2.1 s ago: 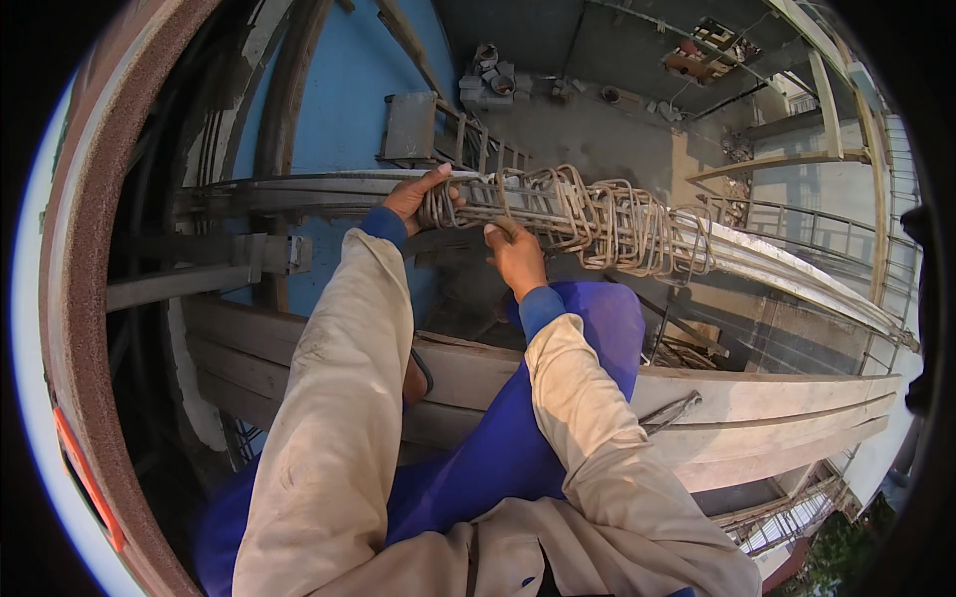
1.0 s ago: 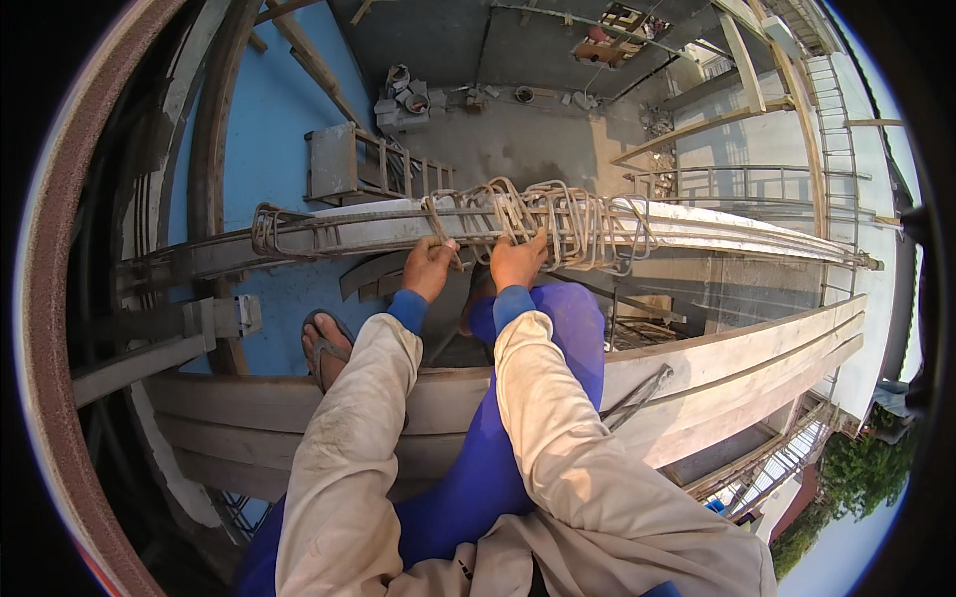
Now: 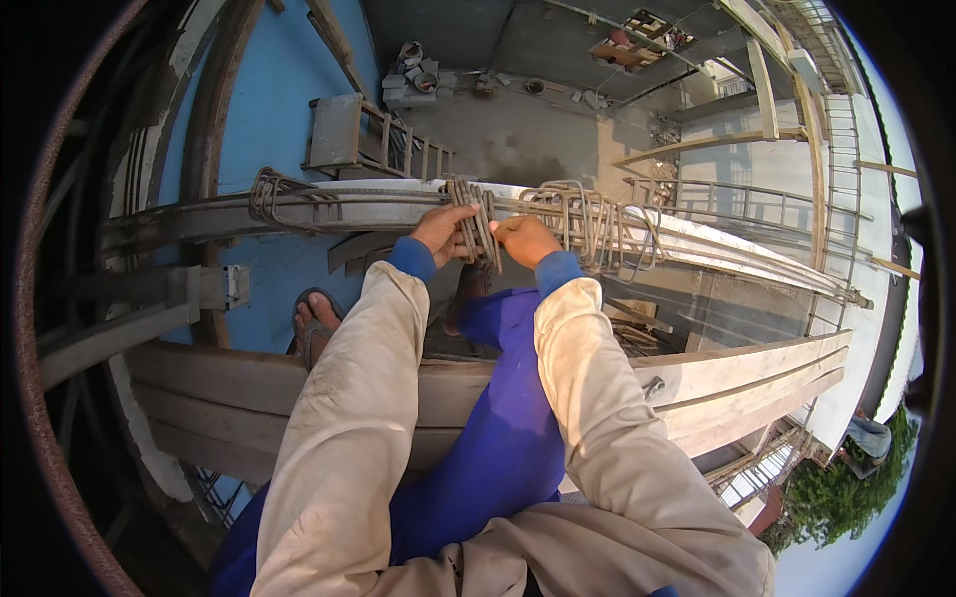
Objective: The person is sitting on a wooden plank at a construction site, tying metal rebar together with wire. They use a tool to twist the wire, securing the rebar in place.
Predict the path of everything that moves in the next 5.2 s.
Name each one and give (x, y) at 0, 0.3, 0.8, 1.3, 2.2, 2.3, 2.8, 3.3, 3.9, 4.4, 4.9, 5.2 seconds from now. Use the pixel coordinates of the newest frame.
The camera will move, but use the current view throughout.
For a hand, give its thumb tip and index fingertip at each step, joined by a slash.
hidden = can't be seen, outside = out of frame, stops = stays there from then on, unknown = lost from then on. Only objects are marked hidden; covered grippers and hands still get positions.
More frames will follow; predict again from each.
small bunch of rebar stirrups: (284, 201) (284, 201) (284, 201) (284, 201) (284, 201) (284, 201) (314, 210) (322, 207) (313, 201) (297, 204) stops
medium bunch of rebar stirrups: (475, 221) (474, 214) (480, 202) (477, 205) (456, 209) (457, 208) (448, 207) (441, 208) stops
left hand: (474, 204)/(480, 208) (479, 165)/(483, 184) (498, 183)/(501, 191) (497, 192)/(497, 186) (464, 249)/(449, 226) (422, 240)/(407, 218) (281, 218)/(265, 215) (296, 232)/(288, 237) (285, 218)/(286, 215) (287, 186)/(284, 192) (290, 176)/(295, 185) (289, 180)/(291, 194)
right hand: (484, 229)/(497, 236) (459, 211)/(474, 207) (476, 224)/(490, 210) (513, 221)/(477, 216) (443, 195)/(451, 199) (444, 198)/(446, 199) (426, 203)/(434, 203) (419, 209)/(429, 204) (413, 217)/(429, 213) (405, 228)/(426, 217) (385, 206)/(403, 189) (326, 220)/(328, 221)

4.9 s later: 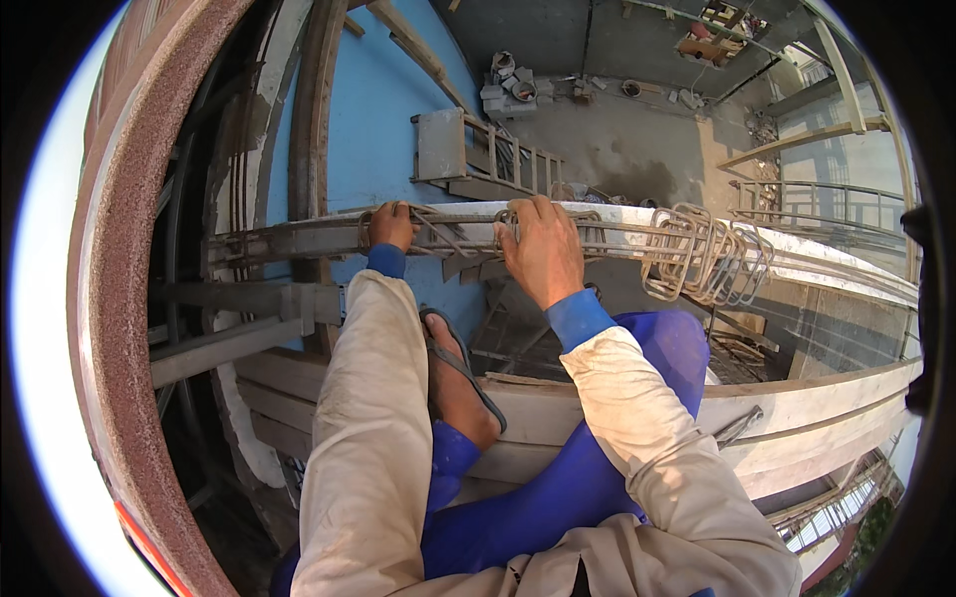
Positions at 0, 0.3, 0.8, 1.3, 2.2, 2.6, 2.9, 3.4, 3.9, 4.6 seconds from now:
left hand: (401, 199)/(407, 207) (400, 202)/(404, 214) (401, 201)/(402, 206) (421, 228)/(404, 228) (398, 215)/(395, 215) (402, 222)/(395, 229) (357, 225)/(344, 227) (611, 266)/(610, 258) outside (87, 274)/(84, 256)
right hand: (499, 231)/(516, 214) (441, 241)/(443, 242) (447, 250)/(449, 251) (438, 263)/(435, 253) (446, 266)/(438, 257) (442, 244)/(435, 235) (560, 197)/(556, 193) (779, 404)/(793, 404) (749, 397)/(768, 395) (749, 433)/(766, 438)

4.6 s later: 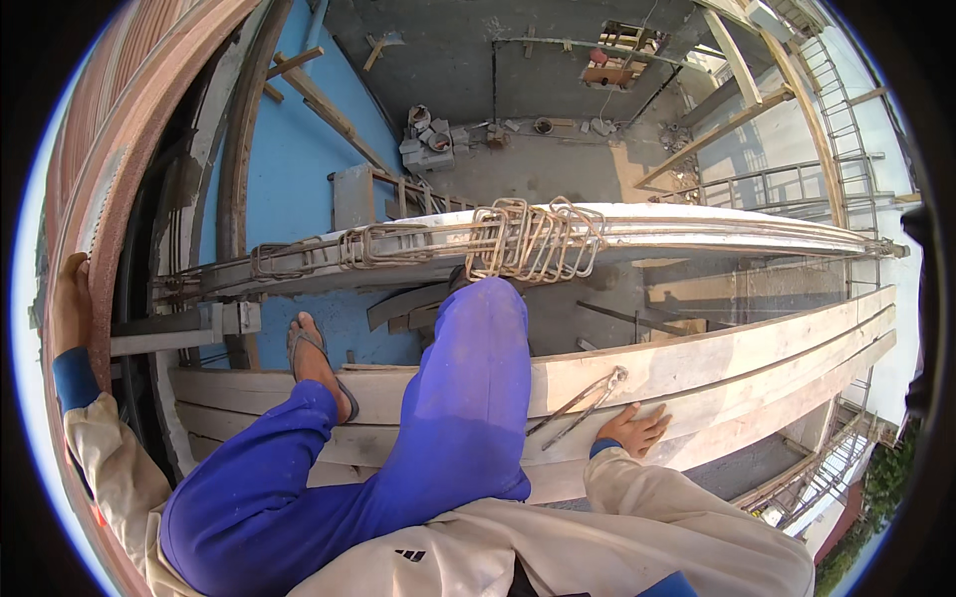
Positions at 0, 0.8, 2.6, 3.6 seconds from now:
metal tying pincers: (581, 406) (581, 406) (599, 392) hidden
left hand: (79, 264)/(77, 255) (146, 204)/(103, 192) unknown
right hand: (639, 404)/(665, 407) (623, 375)/(650, 366) (589, 397)/(621, 404) (593, 244)/(599, 248)

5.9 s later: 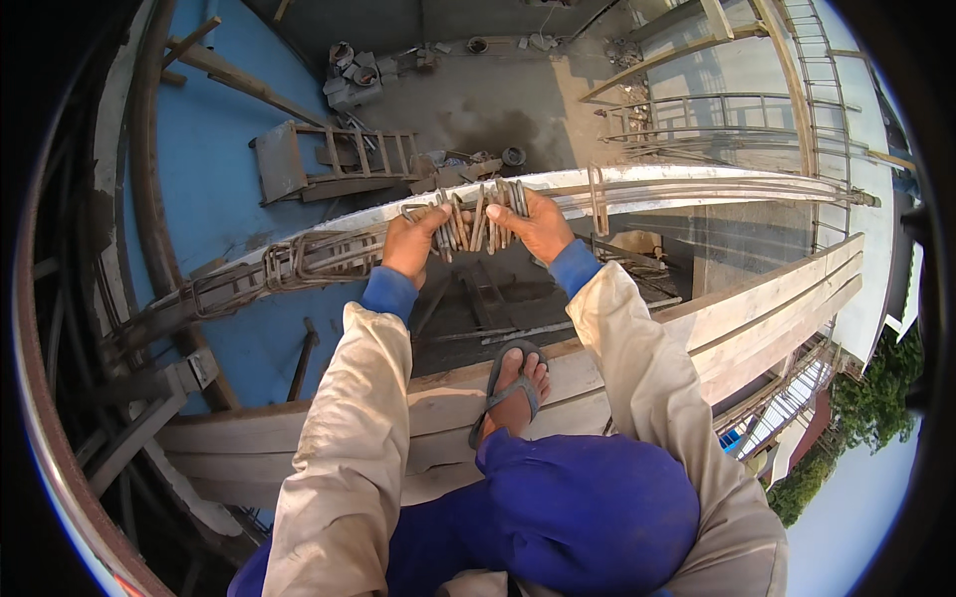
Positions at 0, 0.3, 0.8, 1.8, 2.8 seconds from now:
left hand: (462, 215)/(463, 216) (455, 215)/(461, 221) (384, 229)/(385, 225) (371, 258)/(348, 243) (317, 341)/(310, 310)
right hand: (488, 203)/(486, 201) (481, 209)/(484, 203) (555, 194)/(561, 186) (628, 188)/(626, 203) (635, 196)/(644, 186)

